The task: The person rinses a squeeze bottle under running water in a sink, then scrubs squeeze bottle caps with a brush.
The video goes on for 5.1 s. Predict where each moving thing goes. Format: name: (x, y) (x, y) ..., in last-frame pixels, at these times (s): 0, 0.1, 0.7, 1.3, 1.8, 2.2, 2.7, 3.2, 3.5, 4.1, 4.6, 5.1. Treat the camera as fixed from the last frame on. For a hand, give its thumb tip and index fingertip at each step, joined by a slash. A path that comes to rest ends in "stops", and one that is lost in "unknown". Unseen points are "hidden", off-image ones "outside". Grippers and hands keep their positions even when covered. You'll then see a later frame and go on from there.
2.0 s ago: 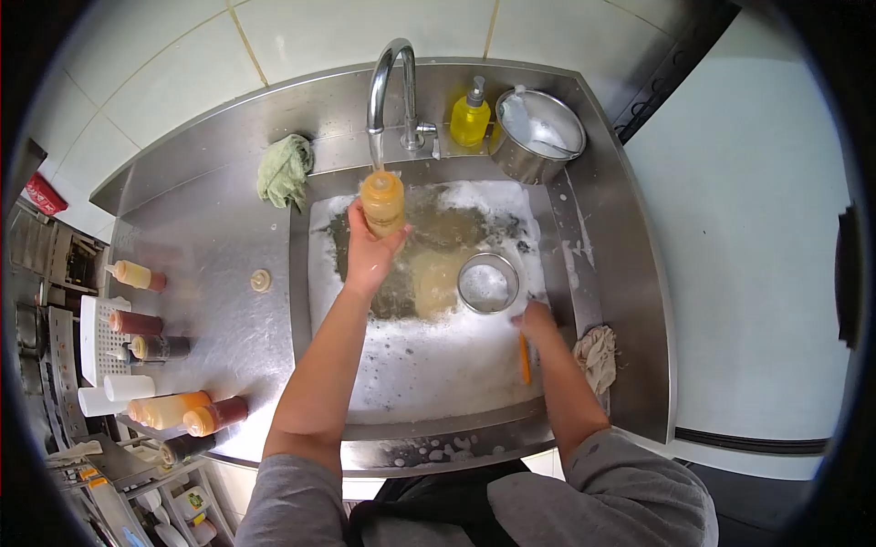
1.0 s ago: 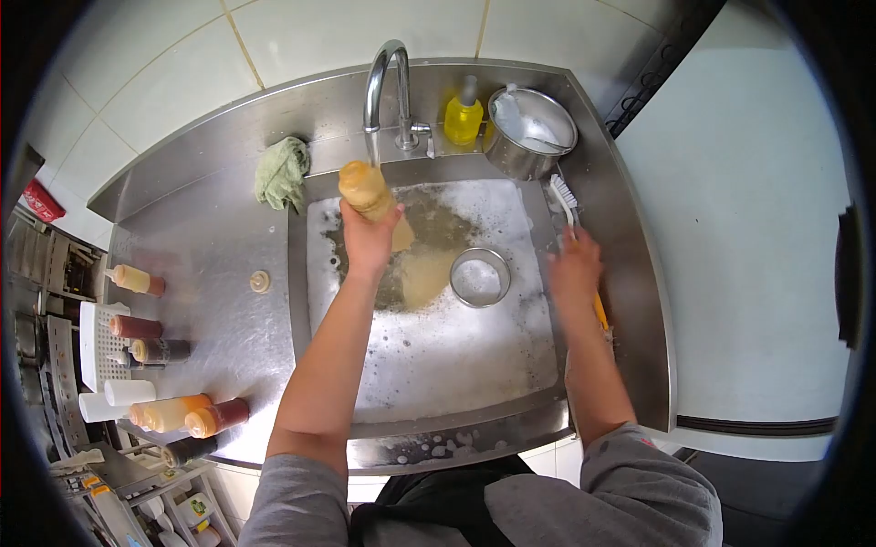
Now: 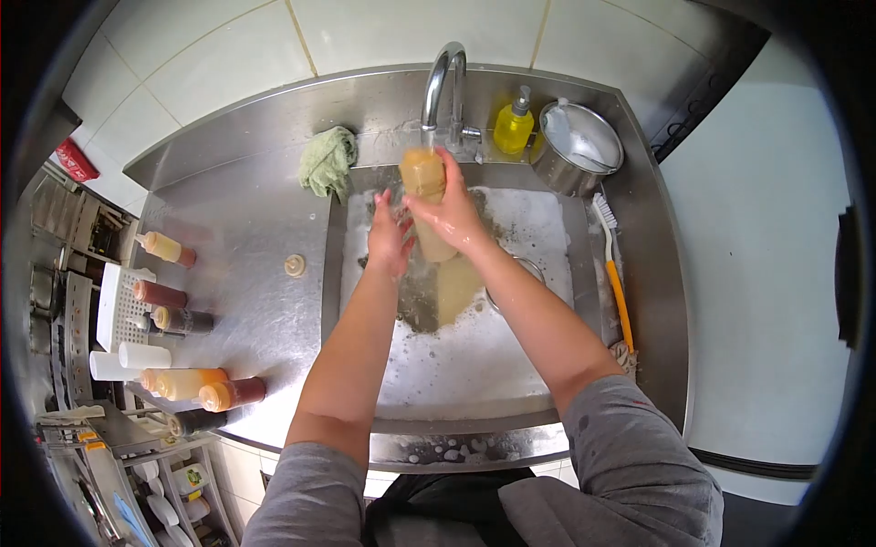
large translucent yellowish squeeze bottle: (428, 202) (425, 194) (464, 221) (418, 225) (390, 211) (401, 208) (406, 191) (484, 210) (459, 299) (455, 260) (454, 192) (447, 191)
left hand: (382, 195)/(396, 191) (381, 206)/(392, 206) (434, 134)/(443, 139) (398, 215)/(422, 227) (387, 211)/(382, 215) (403, 237)/(380, 208) (360, 264)/(328, 232) (293, 283)/(261, 274) (310, 281)/(275, 266) stops
right hand: (408, 196)/(442, 154) (406, 204)/(433, 155) (466, 190)/(484, 167) (414, 216)/(423, 185) (395, 196)/(396, 189) (395, 194)/(415, 192) (401, 170)/(425, 138) (514, 187)/(503, 187) (475, 237)/(467, 240) (460, 233)/(445, 237) (443, 191)/(419, 199) (426, 184)/(395, 190)

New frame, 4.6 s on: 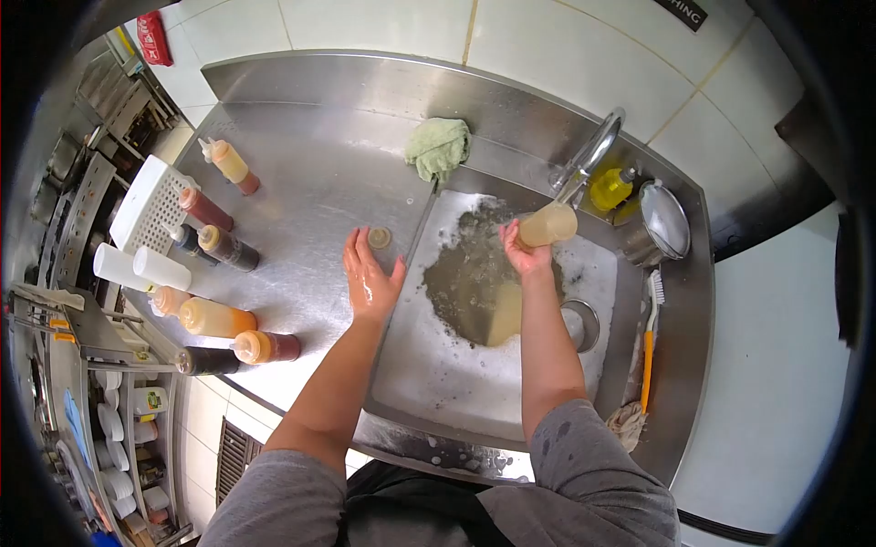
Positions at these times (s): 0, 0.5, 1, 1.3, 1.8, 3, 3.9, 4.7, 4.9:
large translucent yellowish squeeze bottle: (546, 226) (551, 225) (522, 245) (534, 227) (533, 230) (530, 249) (495, 289) (297, 289) (294, 283)
small beige squeeze bottle cap: (379, 237) (379, 237) (379, 237) (379, 237) (379, 237) (379, 237) (379, 237) (411, 235) (513, 234)
left hand: (398, 259)/(366, 228) (398, 258)/(367, 229) (396, 257)/(366, 229) (396, 257)/(366, 229) (396, 257)/(367, 229) (536, 201)/(554, 225) (503, 318)/(485, 265) (334, 308)/(262, 292) (358, 353)/(289, 339)
right hand: (538, 221)/(511, 218) (534, 210)/(503, 204) (525, 211)/(547, 196) (531, 204)/(551, 190) (532, 201)/(548, 194) (577, 201)/(553, 196) (522, 258)/(508, 253) (405, 241)/(412, 217) (523, 229)/(515, 225)

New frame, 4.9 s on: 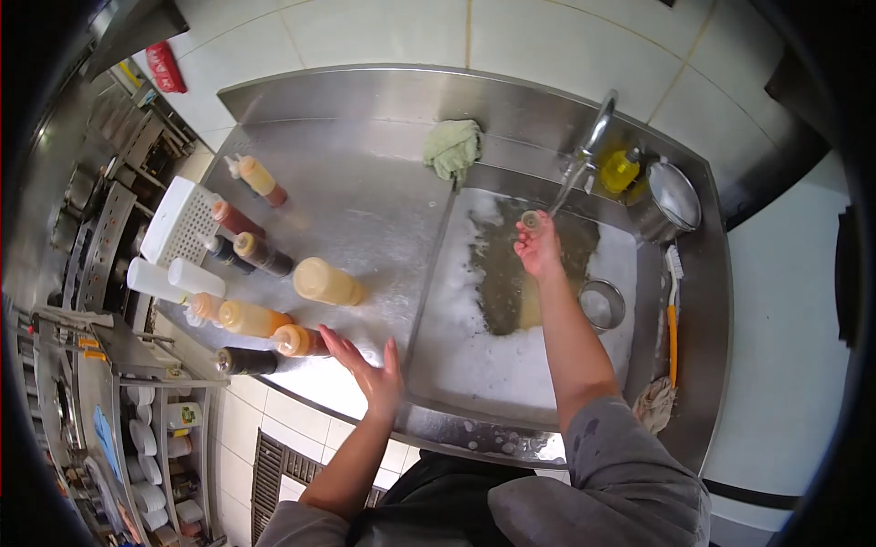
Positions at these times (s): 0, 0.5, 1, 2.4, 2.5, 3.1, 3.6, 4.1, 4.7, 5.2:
white brush with orange handle: (673, 315) (673, 315) (673, 315) (673, 315) (673, 315) (673, 315) (680, 307) (599, 346) (607, 359) (605, 367)
small beige squeeze bottle cap: (531, 222) (531, 240) (541, 238) (561, 287) (563, 291) (581, 280) (554, 285) (549, 286) (540, 284) (550, 292)
soapy blue-green scouring sponge: (661, 187) (661, 187) (651, 176) (581, 303) (601, 294) (669, 193) (660, 192) stops
left hand: (393, 340)/(326, 328) (528, 218)/(535, 224) (542, 218)/(551, 219) (564, 283)/(576, 281) (563, 273)/(575, 273) (580, 253)/(591, 264) (554, 256)/(560, 263) (539, 256)/(550, 264) (527, 255)/(545, 270) (540, 258)/(559, 272)
right hand: (539, 216)/(532, 213) (545, 229)/(534, 226) (640, 184)/(655, 171) (587, 320)/(586, 300) (606, 295)/(613, 276) (677, 195)/(683, 187) (675, 312)/(679, 301) (597, 343)/(593, 318) (601, 350)/(600, 325) (598, 359)/(595, 334)

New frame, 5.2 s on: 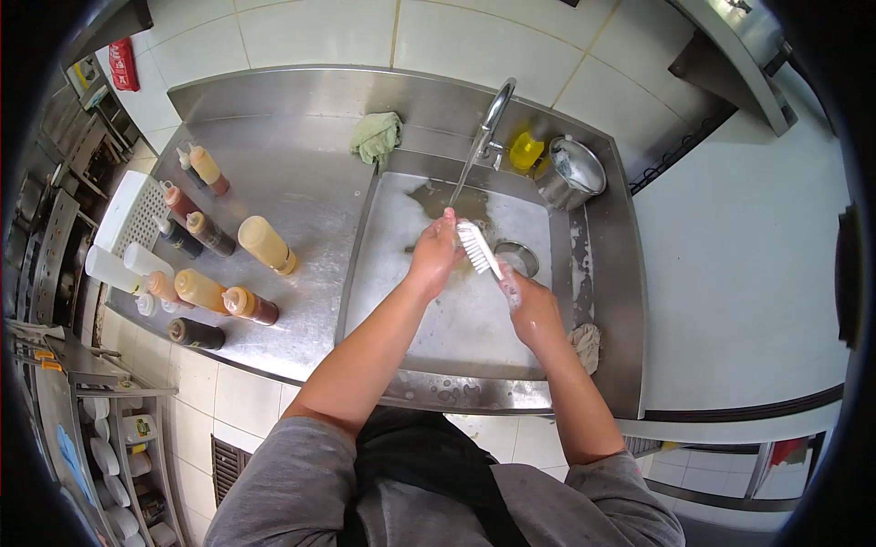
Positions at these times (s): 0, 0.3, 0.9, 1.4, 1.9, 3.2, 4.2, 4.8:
white brush with orange handle: (513, 295) (516, 297) (509, 297) (507, 290) (497, 289) (531, 228) (524, 241) (493, 282)
left hand: (445, 208)/(464, 222) (449, 207)/(467, 218) (449, 223)/(462, 234) (440, 216)/(456, 230) (441, 221)/(457, 222) (493, 171)/(502, 175) (486, 176)/(496, 179) (445, 211)/(462, 211)
right hand: (506, 288)/(500, 268) (506, 288)/(502, 265) (500, 292)/(497, 270) (504, 287)/(498, 260) (496, 283)/(490, 261) (525, 238)/(523, 210) (516, 242)/(512, 224) (493, 290)/(486, 250)

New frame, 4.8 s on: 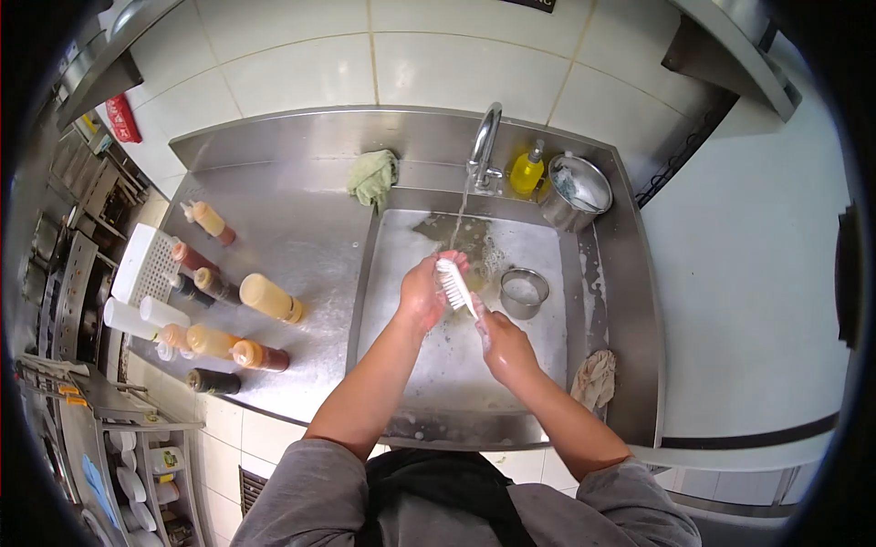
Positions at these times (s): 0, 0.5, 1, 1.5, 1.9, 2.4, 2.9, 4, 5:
white brush with orange handle: (485, 331) (483, 371) (513, 399) (584, 382) (607, 389) (622, 395) (622, 392) (573, 389) (565, 404)
small beige squeeze bottle cap: (443, 278) (434, 304) (455, 311) (486, 308) (525, 311) (549, 327) (525, 336) (498, 328) (504, 326)
left hand: (436, 256)/(455, 254) (409, 275)/(442, 281) (429, 281)/(454, 280) (478, 284)/(492, 278) (516, 300)/(539, 290) (546, 309)/(566, 297) (523, 307)/(543, 320) (494, 305)/(511, 311) (504, 300)/(521, 303)
right hand: (491, 333)/(480, 293) (481, 368)/(476, 330) (505, 395)/(503, 361) (580, 377)/(580, 342) (590, 388)/(578, 358) (608, 389)/(597, 358) (599, 390)/(588, 367) (560, 382)/(550, 350) (554, 398)/(543, 365)

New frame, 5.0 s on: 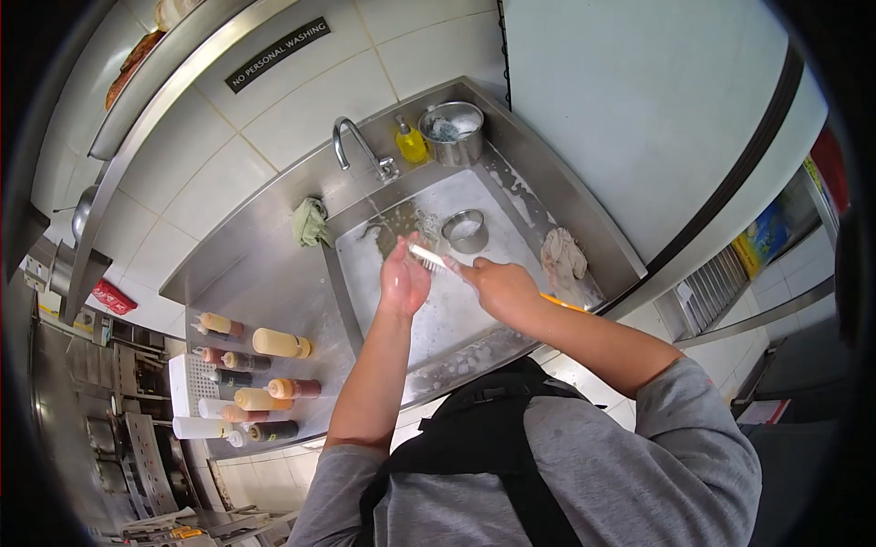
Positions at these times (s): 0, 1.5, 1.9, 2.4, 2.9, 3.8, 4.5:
white brush with orange handle: (495, 282) (483, 288) (485, 289) (474, 287) (476, 281) (478, 303) (477, 284)
small beige squeeze bottle cap: (415, 256) (401, 232) (393, 233) (384, 223) (388, 223) (399, 234) (391, 228)
left hand: (400, 238)/(418, 233) (418, 237)/(430, 219) (416, 243)/(422, 217) (393, 229)/(364, 189) (391, 225)/(397, 201) (409, 242)/(410, 218) (389, 234)/(407, 207)
right hand: (481, 282)/(452, 262) (466, 286)/(450, 258) (467, 285)/(455, 257) (467, 285)/(449, 252) (470, 280)/(453, 249) (470, 280)/(445, 278) (460, 280)/(449, 256)

